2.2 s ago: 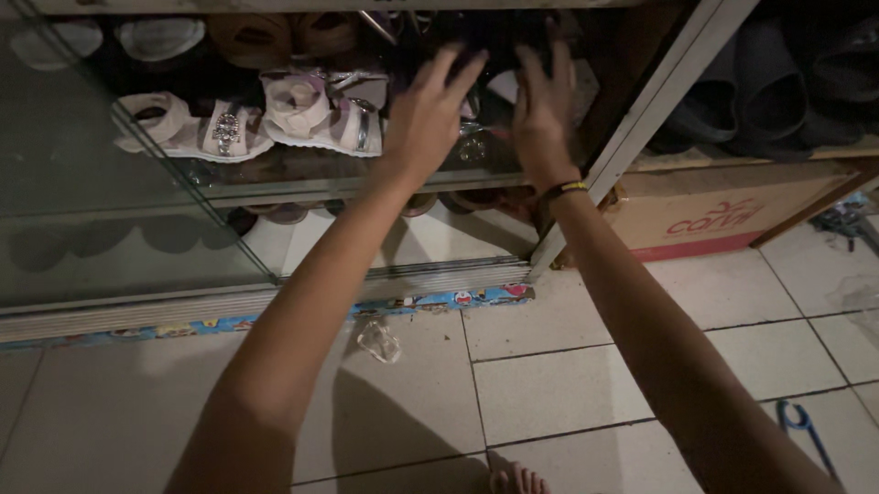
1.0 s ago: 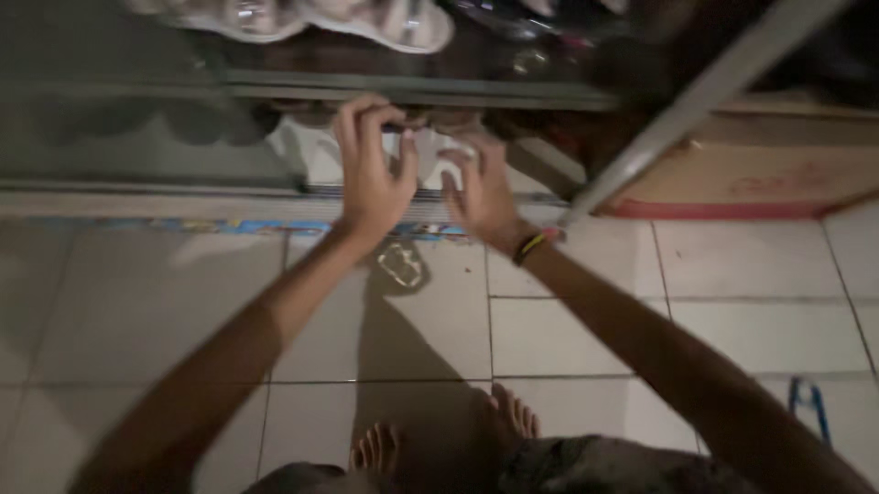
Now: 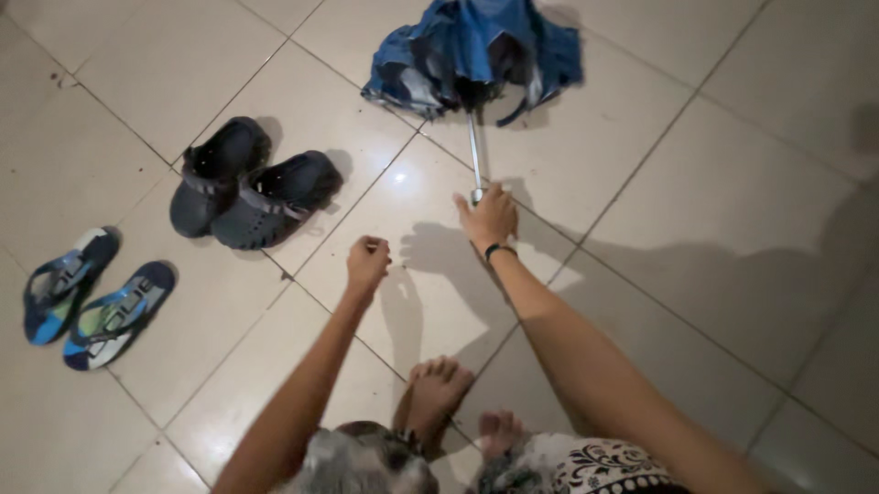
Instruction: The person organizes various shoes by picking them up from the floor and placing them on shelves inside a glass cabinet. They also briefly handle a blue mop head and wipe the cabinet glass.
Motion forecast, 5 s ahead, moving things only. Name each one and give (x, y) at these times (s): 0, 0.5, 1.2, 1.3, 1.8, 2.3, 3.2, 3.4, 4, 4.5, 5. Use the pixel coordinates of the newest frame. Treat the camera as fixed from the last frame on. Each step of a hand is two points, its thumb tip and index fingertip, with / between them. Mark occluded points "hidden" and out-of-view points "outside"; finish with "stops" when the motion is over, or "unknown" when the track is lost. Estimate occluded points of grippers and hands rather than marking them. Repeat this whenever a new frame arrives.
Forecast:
blue folding umbrella: (471, 62) (431, 77) (458, 81) (467, 64) (491, 45) (520, 118) (613, 93) (562, 105) (541, 119) (556, 84) (550, 72)
left hand: (383, 241)/(381, 244) (335, 131)/(322, 145) (443, 89)/(448, 100) (463, 84)/(463, 90) (470, 83)/(474, 76) (475, 64)/(487, 65) (460, 48)/(496, 69) (470, 36)/(480, 96) (527, 65)/(541, 54) (540, 145)/(552, 62) (570, 90)/(563, 54)
right hand: (460, 201)/(485, 191) (518, 224)/(513, 219) (464, 124)/(484, 75) (468, 114)/(500, 64) (477, 114)/(513, 70) (535, 134)/(538, 117) (574, 145)/(597, 121) (572, 147)/(586, 116) (563, 159)/(581, 122) (551, 151)/(582, 105) (538, 137)/(569, 102)

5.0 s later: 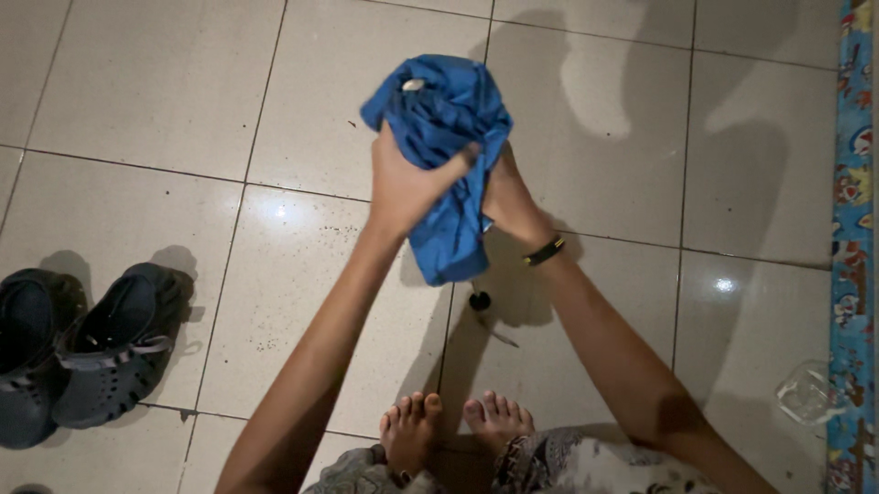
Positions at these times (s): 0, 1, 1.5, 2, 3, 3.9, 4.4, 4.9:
blue folding umbrella: (446, 158) (460, 102) (435, 108) (528, 46) outside hidden hidden hidden
left hand: (475, 153)/(444, 110) (507, 96)/(462, 46) (480, 103)/(434, 54) outside outside outside outside outside
right hand: (455, 179)/(468, 130) (454, 176)/(475, 81) (431, 154)/(449, 97) (511, 117)/(570, 36) outside outside outside outside

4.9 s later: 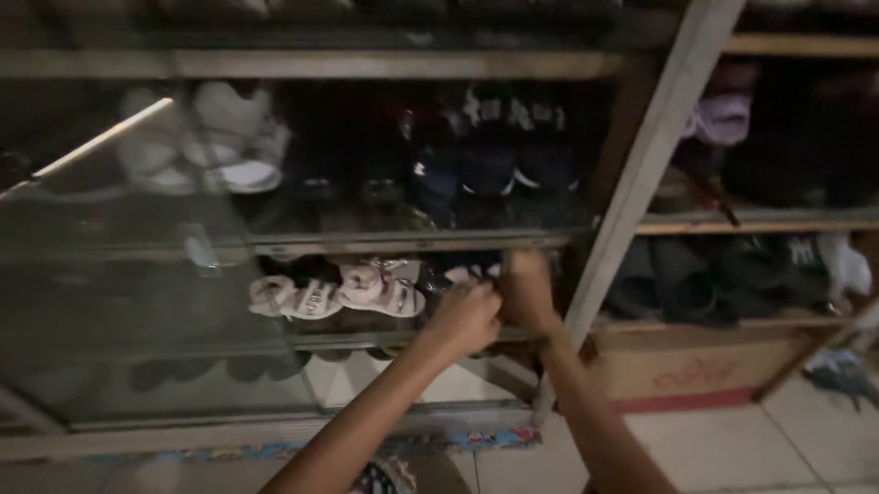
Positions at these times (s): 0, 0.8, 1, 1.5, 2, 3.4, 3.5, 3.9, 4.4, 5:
sliding glass cabinet door: (124, 254) (124, 254) (124, 254) (124, 254) (124, 254) (269, 280) (287, 281) (334, 273) (349, 283) (459, 270)
left hand: (495, 319)/(493, 297) outside outside (182, 197)/(134, 173) (202, 324)/(122, 327) (348, 319)/(306, 316) (300, 316)/(260, 314) (185, 312)/(161, 314) (208, 319)/(184, 319) (319, 315)/(273, 324)
right hand: (498, 274)/(502, 263) outside outside (304, 186)/(311, 183) (307, 303)/(328, 296) (442, 295)/(442, 289) (462, 297)/(480, 291) (319, 361)/(319, 346) (375, 348)/(401, 320) (409, 321)/(449, 297)

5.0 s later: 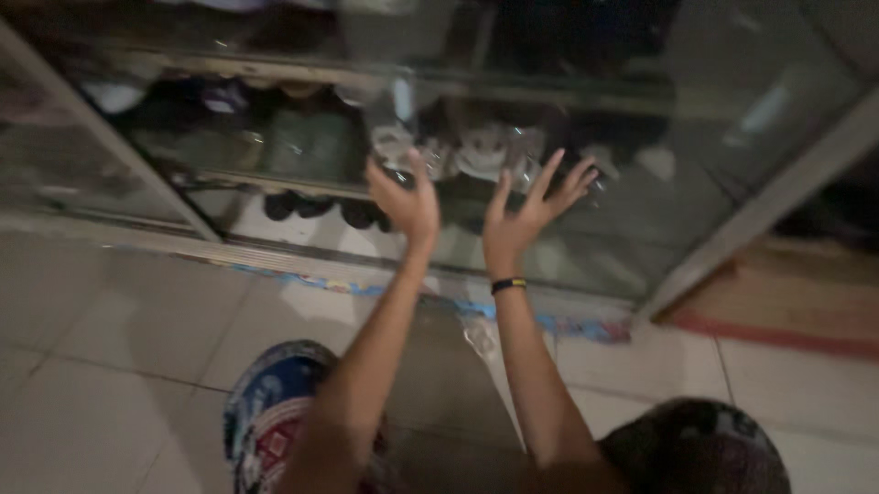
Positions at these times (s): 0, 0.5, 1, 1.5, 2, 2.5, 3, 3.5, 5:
sliding glass cabinet door: (577, 123) (544, 122) stops
left hand: (413, 150)/(368, 153) (301, 124)/(279, 119) outside (281, 8)/outside outside outside outside outside outside
right hand: (506, 172)/(558, 151) (363, 179)/(375, 150) (236, 104)/(243, 72) outside outside outside outside outside outside

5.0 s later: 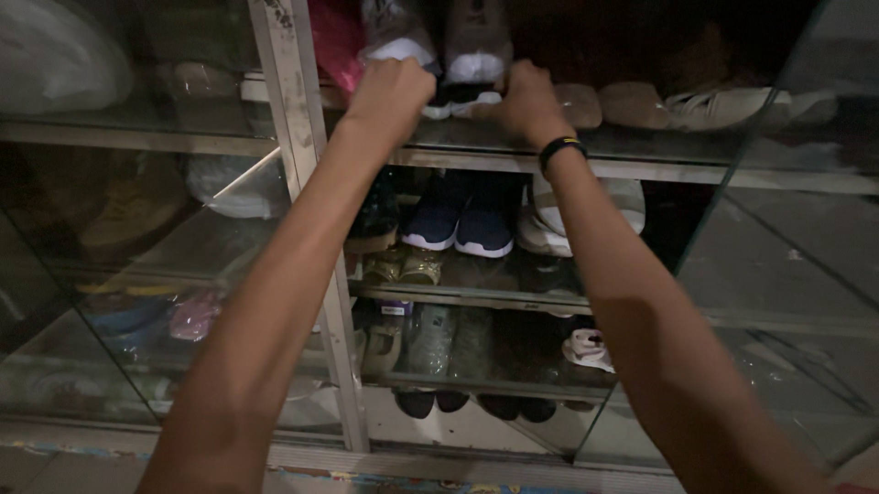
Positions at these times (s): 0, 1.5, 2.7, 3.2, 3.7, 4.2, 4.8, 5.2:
brown suede sneaker: (574, 104) (591, 89) hidden (560, 94) (560, 94) (579, 80) (647, 57) (647, 57)
brown suede sneaker: (633, 104) (644, 91) hidden (628, 95) (628, 95) (642, 86) (637, 69) (640, 72)
navy sneaker with white sole: (486, 222) (486, 222) (478, 208) (482, 216) (493, 218) (505, 220) stops
left hand: (407, 95)/(416, 91) (582, 121)/(574, 94) (448, 243)/(430, 212) (455, 246)/(438, 218) (545, 143)/(541, 139) (574, 90)/(570, 78) outside outside
right hand: (473, 109)/(508, 82) (634, 93)/(655, 74) (469, 235)/(487, 212) (477, 241)/(493, 217) (601, 72)/(646, 58) (631, 79)/(653, 67) (626, 87)/(668, 54) (621, 82)/(653, 69)

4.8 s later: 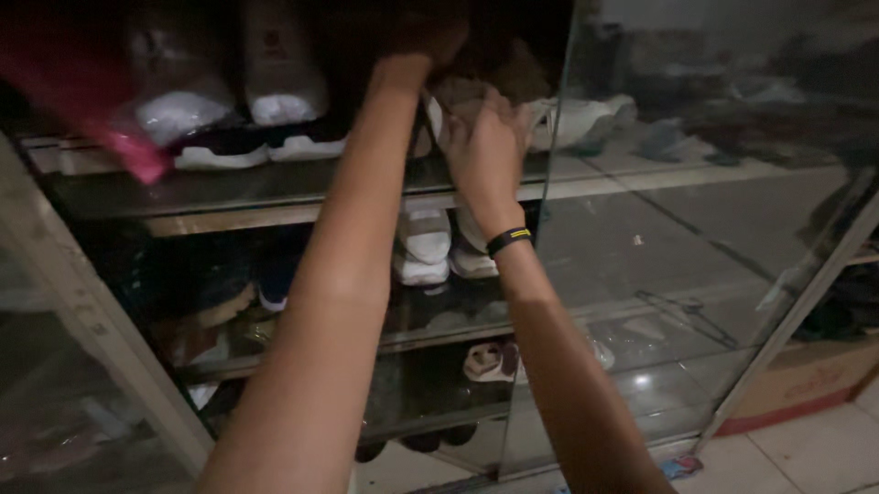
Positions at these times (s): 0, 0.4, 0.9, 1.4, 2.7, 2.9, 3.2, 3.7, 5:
brown suede sneaker: (416, 134) (416, 134) (445, 163) hidden hidden hidden hidden hidden hidden
brown suede sneaker: (464, 104) (468, 108) (457, 130) hidden hidden hidden hidden hidden hidden
navy sneaker with white sole: (279, 279) (279, 279) (279, 279) (279, 279) (279, 279) (279, 279) (272, 303) (248, 336) hidden
navy sneaker with white sole: (361, 282) (361, 282) (361, 282) hidden (338, 307) (326, 313) (330, 311) (317, 323) hidden
left hand: (457, 12)/(453, 6) (465, 14)/(455, 2) (407, 134)/(391, 105) unknown
right hand: (458, 123)/(490, 88) (451, 120)/(481, 103) (445, 130)/(448, 123) unknown

